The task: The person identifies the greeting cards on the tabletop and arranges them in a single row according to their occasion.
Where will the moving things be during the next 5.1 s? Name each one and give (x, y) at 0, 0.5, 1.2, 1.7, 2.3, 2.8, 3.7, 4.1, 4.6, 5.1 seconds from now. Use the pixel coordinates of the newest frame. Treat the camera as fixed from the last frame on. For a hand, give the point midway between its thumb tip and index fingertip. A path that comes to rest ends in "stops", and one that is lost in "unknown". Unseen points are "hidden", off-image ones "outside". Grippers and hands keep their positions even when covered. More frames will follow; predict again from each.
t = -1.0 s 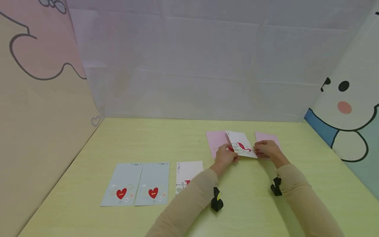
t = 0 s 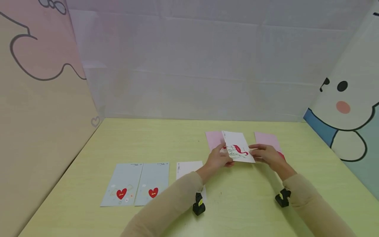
white flamingo greeting card: (238, 146) (234, 152) (228, 163) (224, 174) (221, 179) stops
left hand: (229, 151) (222, 156) (215, 165) (210, 178) (208, 183) (207, 185) (205, 183) (210, 165) (209, 141) (207, 141)
right hand: (249, 149) (246, 152) (240, 163) (236, 173) (233, 179) (232, 180) (231, 179) (241, 158) (244, 141) (242, 140)

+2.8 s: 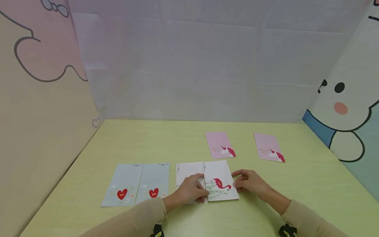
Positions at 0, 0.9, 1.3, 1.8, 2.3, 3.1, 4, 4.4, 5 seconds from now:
pink unicorn greeting card: (220, 144) (220, 144) (220, 144) (220, 144) (220, 144) (220, 144) (225, 143) (230, 144) (240, 148)
left hand: (207, 185) (206, 183) (210, 165) (208, 142) (207, 142) (210, 142) (212, 144) (217, 145) (225, 150)
right hand: (232, 180) (231, 180) (240, 158) (243, 142) (241, 141) (237, 142) (235, 142) (241, 144) (250, 149)

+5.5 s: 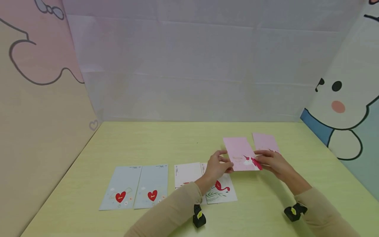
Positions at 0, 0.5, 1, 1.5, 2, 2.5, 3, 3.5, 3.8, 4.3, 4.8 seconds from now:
pink unicorn greeting card: hidden (248, 160) (253, 167) (254, 173) (255, 177) (254, 179) stops

